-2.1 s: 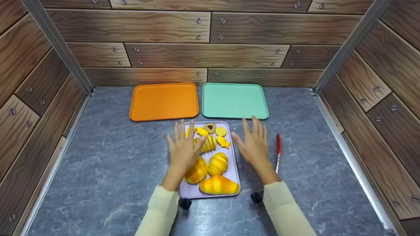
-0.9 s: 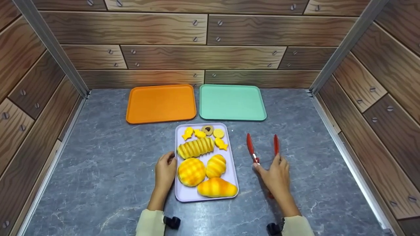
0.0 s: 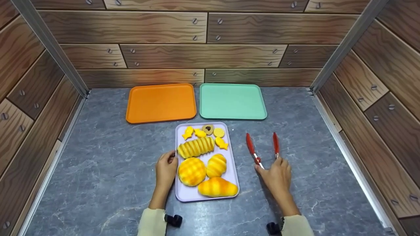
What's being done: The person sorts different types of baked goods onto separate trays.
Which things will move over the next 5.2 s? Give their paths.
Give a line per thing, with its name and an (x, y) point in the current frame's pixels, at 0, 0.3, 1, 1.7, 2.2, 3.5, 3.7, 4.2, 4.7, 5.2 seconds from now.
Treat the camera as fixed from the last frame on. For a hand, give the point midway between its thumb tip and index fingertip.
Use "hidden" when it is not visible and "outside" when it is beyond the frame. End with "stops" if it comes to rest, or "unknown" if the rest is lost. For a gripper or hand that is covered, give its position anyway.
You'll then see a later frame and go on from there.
red-tipped metal tongs: (266, 159) (266, 158) (264, 154) (254, 157) (247, 156) (246, 154) (246, 153) (239, 140) (220, 126) (209, 117)
yellow fish-shaped cookie: (221, 143) (221, 143) (221, 143) (221, 143) (221, 143) (222, 143) (223, 141) (217, 128) (201, 116) (192, 109)
right hand: (270, 165) (272, 165) (271, 159) (259, 159) (253, 159) (251, 158) (252, 155) (245, 144) (229, 130) (217, 123)

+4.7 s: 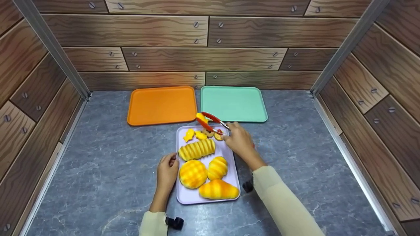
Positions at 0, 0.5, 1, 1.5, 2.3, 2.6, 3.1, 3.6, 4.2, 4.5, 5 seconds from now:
red-tipped metal tongs: (221, 128) (210, 119) (204, 118) (204, 118) (225, 130) (233, 143) (240, 145) (241, 144) (240, 143) (240, 144) (234, 139)
yellow fish-shaped cookie: (202, 118) (193, 112) (188, 110) stops
round yellow cracker: (219, 137) (219, 137) (219, 137) (219, 137) (219, 137) (219, 137) (219, 137) (219, 137) (220, 135) (220, 135) (213, 129)
right hand: (229, 132) (218, 125) (212, 123) (213, 123) (233, 136) (240, 147) (247, 150) (248, 149) (247, 148) (248, 148) (240, 142)

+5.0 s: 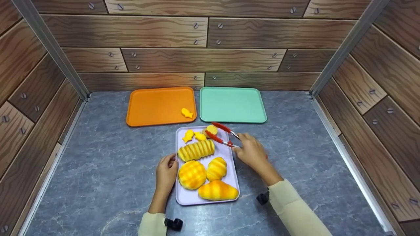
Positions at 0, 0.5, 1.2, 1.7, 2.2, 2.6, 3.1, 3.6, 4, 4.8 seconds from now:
red-tipped metal tongs: (234, 140) (213, 129) (199, 125) (191, 122) (190, 120) (197, 123) (219, 134) (235, 141) stops
round yellow cracker: (212, 130) (194, 121) (182, 116) (175, 115) stops
right hand: (240, 143) (221, 134) (207, 129) (199, 126) (197, 124) (205, 127) (226, 138) (241, 145) stops

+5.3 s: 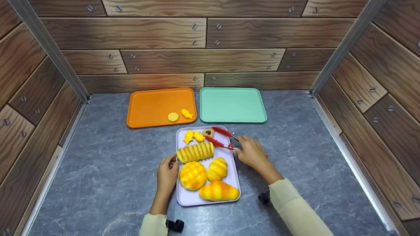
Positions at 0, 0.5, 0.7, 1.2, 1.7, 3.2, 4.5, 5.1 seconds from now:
red-tipped metal tongs: (234, 142) (233, 140) (229, 136) (213, 127) (200, 124) (181, 125) (216, 139) (221, 137)
brown cookie with dark heart: (208, 132) (208, 128) (204, 124) (190, 116) (178, 113) (161, 119) stops
right hand: (240, 146) (240, 144) (236, 141) (220, 131) (208, 128) (189, 131) (223, 142) (228, 142)

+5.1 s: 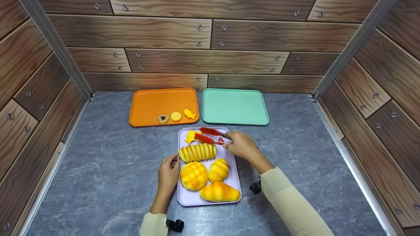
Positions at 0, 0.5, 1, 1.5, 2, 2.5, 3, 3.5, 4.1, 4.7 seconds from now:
red-tipped metal tongs: (222, 138) (231, 139) (232, 140) (233, 141) (232, 137) (228, 135) (232, 139) (231, 140) (232, 141) (227, 135)
yellow fish-shaped cookie: (199, 135) (205, 134) (205, 134) (206, 134) (207, 125) (204, 134) (204, 134) (205, 133) (205, 132) (201, 123)
right hand: (230, 143) (236, 141) (238, 142) (239, 144) (239, 141) (235, 138) (238, 142) (238, 143) (239, 144) (233, 139)

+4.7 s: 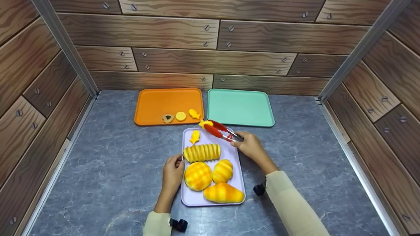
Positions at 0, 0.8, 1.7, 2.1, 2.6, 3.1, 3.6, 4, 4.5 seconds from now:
red-tipped metal tongs: (232, 136) (216, 119) (213, 115) (218, 116) (225, 127) (225, 138) stops
yellow fish-shaped cookie: (206, 124) (197, 107) stops
right hand: (238, 140) (223, 126) (219, 123) (223, 123) (231, 132) (232, 142) (230, 142) stops

